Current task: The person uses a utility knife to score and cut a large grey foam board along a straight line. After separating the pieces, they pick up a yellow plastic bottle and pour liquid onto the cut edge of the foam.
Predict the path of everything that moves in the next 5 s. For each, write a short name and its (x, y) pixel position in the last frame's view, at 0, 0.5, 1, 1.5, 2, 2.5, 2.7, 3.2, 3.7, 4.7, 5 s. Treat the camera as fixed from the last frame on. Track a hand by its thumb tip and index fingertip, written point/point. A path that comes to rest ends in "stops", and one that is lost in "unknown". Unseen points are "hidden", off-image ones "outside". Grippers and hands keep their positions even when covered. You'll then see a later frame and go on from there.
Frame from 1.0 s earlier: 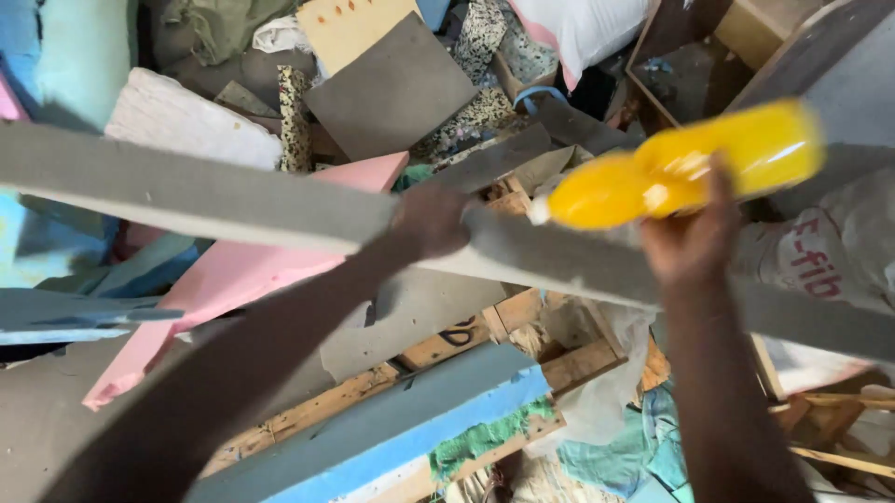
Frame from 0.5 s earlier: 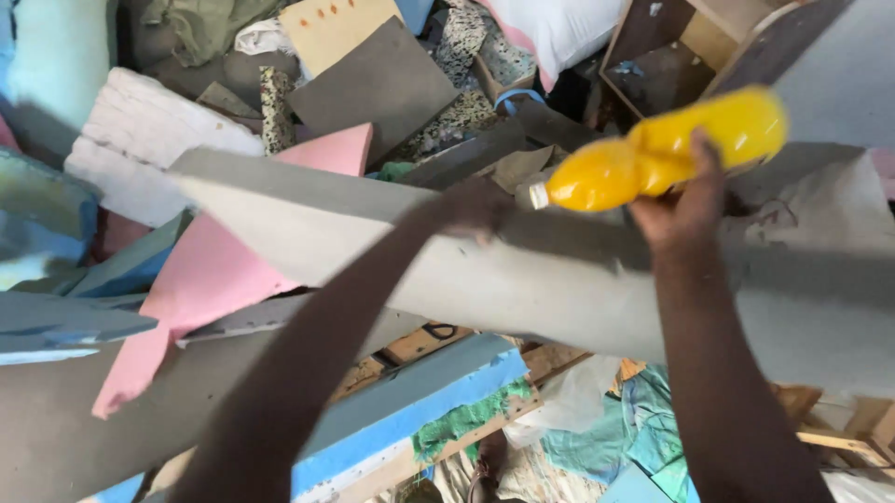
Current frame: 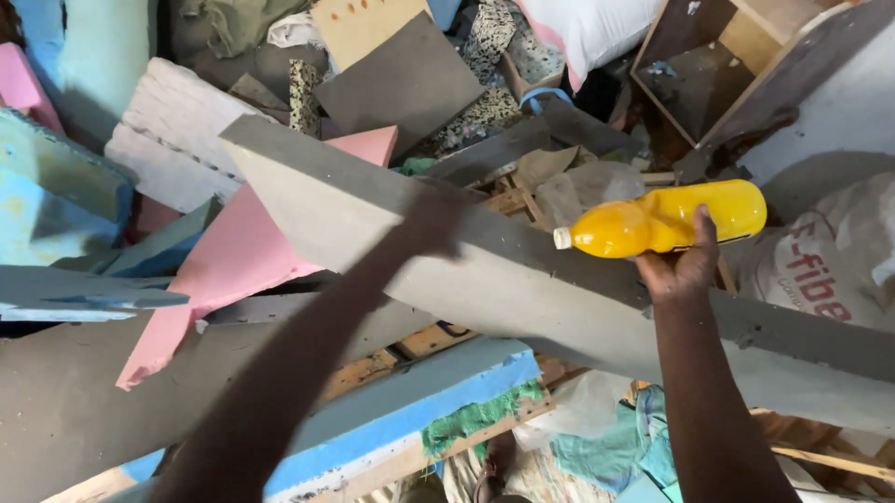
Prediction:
long grey foam board: (552, 286) (517, 277) (439, 236) (423, 215) (440, 196) (445, 194) (450, 197) (470, 194) (486, 213) (584, 395) (606, 441)
yellow plastic bottle: (664, 221) (663, 226) (427, 44) (146, 23) (180, 26) (196, 23) (227, 41) (267, 54) (269, 87) outside outside
left hand: (455, 252)/(464, 203) (269, 207)/(263, 142) (258, 179)/(264, 140) (242, 192)/(256, 146) (276, 196)/(279, 163) (285, 209)/(284, 173) (296, 206)/(290, 176) (322, 212)/(306, 179) (326, 269)/(314, 221) (323, 495)/(295, 417) (283, 459)/(301, 449)
right hand: (704, 195)/(680, 188) (674, 226)/(666, 200) (420, 65)/outside (136, 41)/(145, 7) (161, 37)/(180, 11) (172, 14)/outside (202, 42)/(233, 18) (244, 58)/(272, 22) (253, 94)/(280, 50) outside outside

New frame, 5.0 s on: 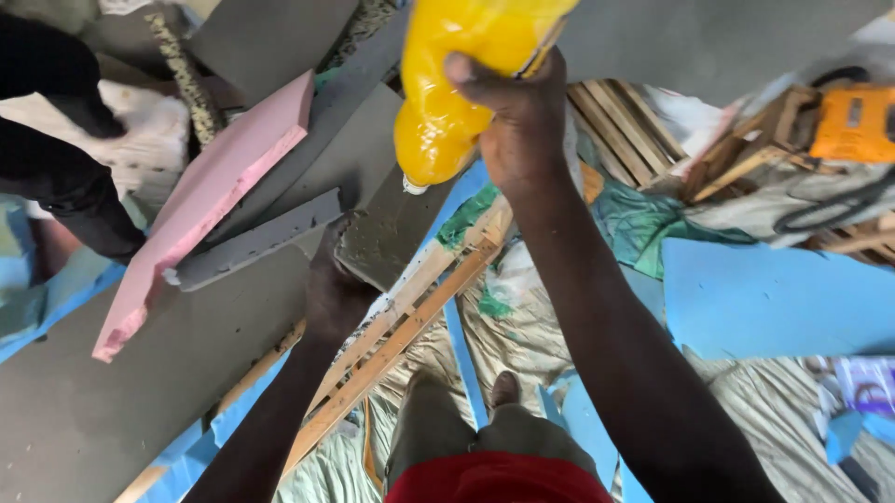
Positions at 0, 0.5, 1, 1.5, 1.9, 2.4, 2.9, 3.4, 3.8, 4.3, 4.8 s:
long grey foam board: (587, 42) (418, 160) (402, 208) (418, 212) (431, 222) (425, 223) (427, 227) (428, 225) (441, 226) (436, 230) (448, 220)
yellow plastic bottle: (461, 63) (507, 203) (439, 297) (533, 325) (544, 347) (553, 335) (558, 344) (557, 332) (590, 312) (573, 343) (574, 321)
left hand: (351, 220)/(361, 214) (398, 292)/(377, 237) (404, 302)/(375, 255) (409, 326)/(399, 289) (415, 334)/(406, 307) (421, 345)/(415, 314) (419, 339)/(408, 306) (413, 340)/(407, 299) (405, 341)/(408, 287) (416, 338)/(404, 289) (414, 343)/(408, 289)
right hand: (456, 74)/(471, 11) (465, 216)/(511, 171) (445, 297)/(487, 264) (514, 325)/(558, 286) (540, 342)/(578, 318) (560, 338)/(586, 304) (558, 350)/(589, 314) (562, 322)/(588, 307) (593, 301)/(622, 292) (572, 354)/(594, 315) (572, 346)/(593, 296)

